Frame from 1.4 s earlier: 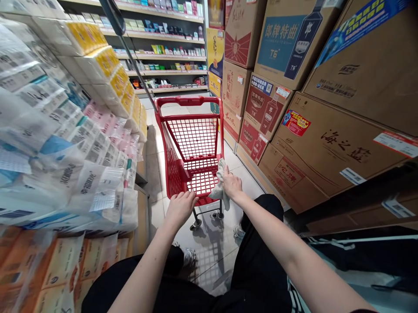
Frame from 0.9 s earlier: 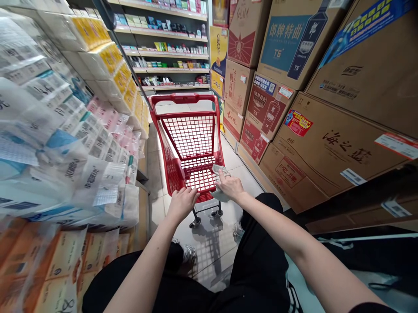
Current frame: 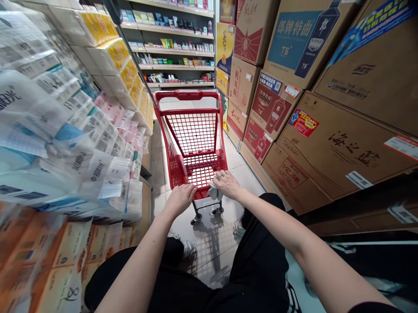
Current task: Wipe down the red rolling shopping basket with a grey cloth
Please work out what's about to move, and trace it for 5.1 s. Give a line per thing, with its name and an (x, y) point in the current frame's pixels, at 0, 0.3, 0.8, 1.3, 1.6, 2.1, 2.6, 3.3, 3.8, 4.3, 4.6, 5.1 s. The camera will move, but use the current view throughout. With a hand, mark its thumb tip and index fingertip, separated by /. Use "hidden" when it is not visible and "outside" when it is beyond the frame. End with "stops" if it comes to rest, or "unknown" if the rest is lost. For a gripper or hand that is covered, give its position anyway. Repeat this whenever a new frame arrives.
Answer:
grey cloth: (214, 189) (217, 187) (219, 188) (207, 194) (215, 188) (216, 184) (223, 183) (228, 186) (230, 188) (227, 192) (227, 191) (224, 195)
left hand: (197, 190)/(195, 194) (196, 191)/(195, 193) (196, 192)/(195, 193) (199, 192)/(198, 194) (203, 191)/(201, 193) (204, 190)/(203, 191) (205, 189)/(203, 190) (206, 188)/(204, 189) (209, 189)/(207, 190) (210, 189)/(208, 189) (211, 189)/(210, 188) (208, 189)/(209, 185)
right hand: (216, 183)/(216, 182) (219, 182)/(219, 181) (220, 183)/(219, 182) (209, 186)/(210, 186) (218, 185)/(217, 182) (221, 183)/(217, 179) (227, 185)/(225, 181) (231, 185)/(232, 182) (232, 181)/(232, 182) (230, 185)/(230, 186) (230, 186)/(228, 185) (224, 193)/(223, 191)

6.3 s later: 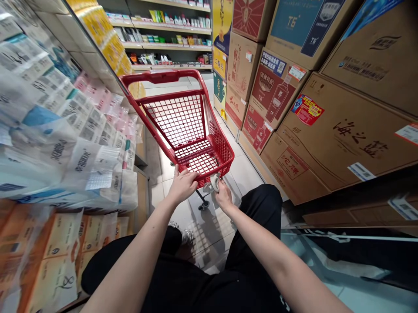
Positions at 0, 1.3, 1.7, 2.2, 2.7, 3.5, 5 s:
grey cloth: (215, 183) (212, 189) (205, 188) (210, 186) (209, 183) (221, 176) (227, 159)
left hand: (195, 181)/(200, 178) (196, 184)/(202, 178) (199, 184)/(203, 180) (199, 183)/(205, 177) (200, 179)/(209, 171) (201, 179)/(211, 172) (200, 180)/(204, 170)
right hand: (217, 188)/(213, 181) (216, 190)/(212, 185) (206, 195)/(205, 185) (217, 187)/(214, 186) (215, 186)/(211, 178) (227, 177)/(230, 168) (231, 161)/(228, 156)

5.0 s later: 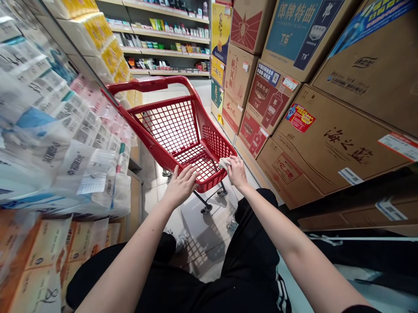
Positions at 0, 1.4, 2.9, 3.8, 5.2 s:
grey cloth: (225, 163) (228, 166) (225, 178) stops
left hand: (198, 184)/(201, 174) (200, 184)/(199, 181) (203, 181)/(203, 177) (203, 174)/(205, 167) (203, 173)/(206, 167)
right hand: (228, 166)/(225, 160) (230, 166)/(224, 163) (214, 185)/(209, 180) (214, 185)/(217, 181) (216, 185)/(215, 180)

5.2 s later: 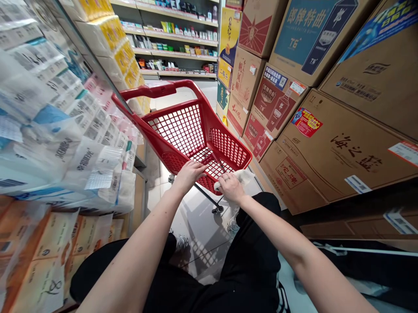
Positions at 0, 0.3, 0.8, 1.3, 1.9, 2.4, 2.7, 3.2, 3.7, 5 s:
red rolling shopping basket: (190, 142) (191, 143) (192, 144) (188, 145) (185, 145) (187, 148) (189, 151) (192, 150) (193, 152) (190, 155)
grey cloth: (229, 180) (232, 181) (243, 181) (235, 180) (240, 175) (245, 169) (240, 169) (249, 166) (242, 170) (226, 173)
left hand: (207, 174)/(210, 168) (207, 175)/(211, 168) (198, 166)/(201, 161) (198, 167)/(200, 164) (204, 169)/(207, 163) (191, 164)/(190, 162) (197, 169)/(197, 164) (178, 166)/(178, 163) (185, 169)/(181, 167) (185, 173)/(178, 174)
right hand: (219, 186)/(219, 182) (221, 188)/(220, 183) (233, 187)/(230, 183) (224, 184)/(226, 182) (229, 175)/(230, 173) (236, 170)/(238, 168) (221, 168)/(220, 167) (238, 168)/(238, 166) (223, 168)/(222, 167) (211, 172)/(210, 167)

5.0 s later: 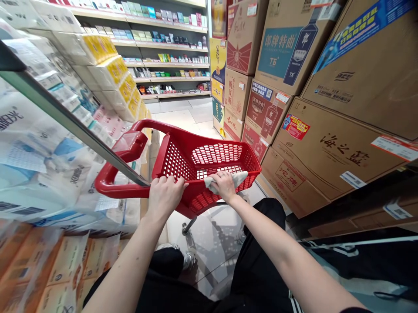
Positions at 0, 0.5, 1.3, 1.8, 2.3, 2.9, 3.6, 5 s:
red rolling shopping basket: (191, 169) (189, 165) (188, 165) (186, 166) (185, 166) (185, 164) (175, 166) (181, 163)
grey cloth: (225, 182) (228, 178) (230, 178) (230, 177) (212, 180) (240, 169) (225, 167) (225, 170)
left hand: (187, 185)/(181, 187) (187, 182)/(181, 184) (175, 184)/(178, 180) (173, 185)/(175, 180) (173, 186)/(176, 180) (179, 183)/(180, 177) (178, 183)/(180, 176) (185, 181)/(185, 174)
right hand: (211, 182)/(211, 177) (211, 179)/(213, 177) (214, 178)/(216, 176) (214, 179)/(213, 175) (199, 182)/(196, 176) (241, 165)/(240, 159) (225, 161)/(228, 159) (230, 165)/(230, 165)

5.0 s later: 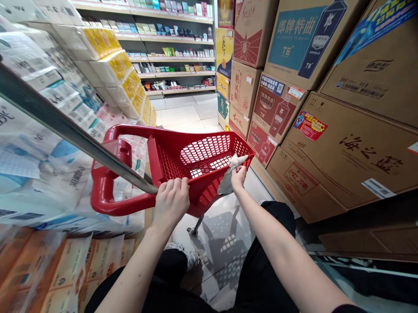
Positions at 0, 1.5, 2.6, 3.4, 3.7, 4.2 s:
grey cloth: (231, 173) (194, 199) (231, 185) (227, 184) (230, 180) (231, 178)
left hand: (187, 189)/(188, 180) (188, 188)/(186, 181) (208, 177)/(205, 176) (199, 178)/(197, 178) (209, 177)/(203, 177) (203, 177)/(202, 178)
right hand: (236, 168)/(236, 168) (194, 193)/(191, 195) (233, 176)/(230, 177) (229, 184)/(226, 183) (233, 180)/(230, 176) (233, 176)/(230, 177)

